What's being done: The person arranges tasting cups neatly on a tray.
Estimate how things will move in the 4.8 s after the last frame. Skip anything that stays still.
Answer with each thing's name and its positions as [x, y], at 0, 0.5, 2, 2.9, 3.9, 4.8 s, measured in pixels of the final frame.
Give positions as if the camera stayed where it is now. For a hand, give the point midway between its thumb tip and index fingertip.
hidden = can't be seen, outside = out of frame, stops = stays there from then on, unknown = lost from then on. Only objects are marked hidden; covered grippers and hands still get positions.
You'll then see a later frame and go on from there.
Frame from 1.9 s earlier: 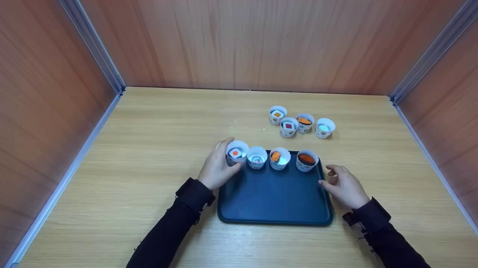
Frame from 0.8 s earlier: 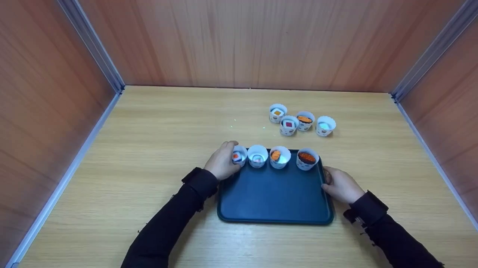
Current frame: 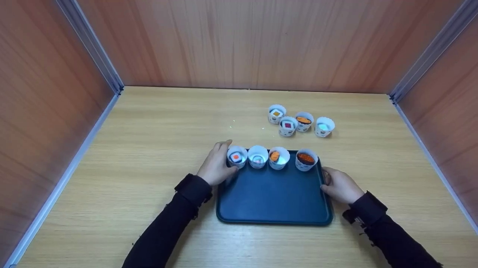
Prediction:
paper cup with green-square sushi roll: [324, 127] [324, 127] [324, 127] [323, 130] [329, 135] [294, 155]
left hand: [230, 154] [223, 173] [219, 176] stops
right hand: [318, 177] [318, 178] [326, 121] [322, 127] [324, 132] [288, 152]

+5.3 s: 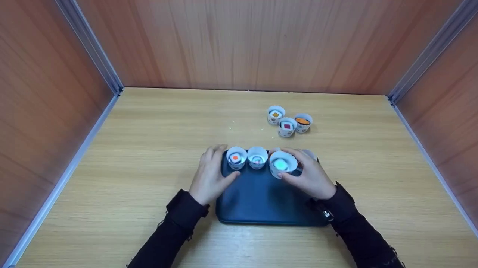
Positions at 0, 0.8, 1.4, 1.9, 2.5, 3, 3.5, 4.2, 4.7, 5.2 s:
paper cup with green-square sushi roll: [282, 164] [264, 179] [250, 176] [237, 181] stops
left hand: [230, 160] [261, 177] [247, 175] [237, 180] [236, 181] [236, 182] [233, 169] [221, 172] stops
right hand: [275, 162] [256, 177] [284, 172] [318, 172] [319, 180] [318, 180] [318, 180] [318, 180] [319, 173] [317, 126]

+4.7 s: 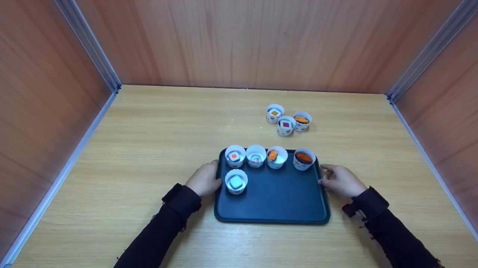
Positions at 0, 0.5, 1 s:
right hand: [318, 172] [316, 125] [306, 115]

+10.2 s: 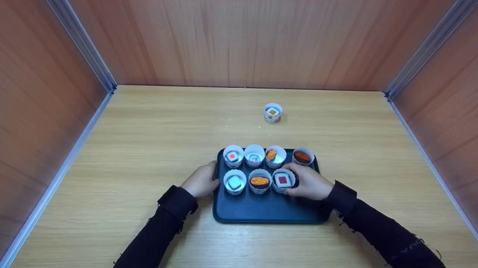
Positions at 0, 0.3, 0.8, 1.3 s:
right hand: [278, 182] [278, 180] [287, 159] [298, 117]

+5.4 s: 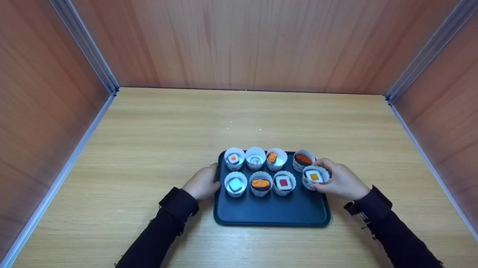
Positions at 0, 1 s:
right hand: [308, 177] [302, 185]

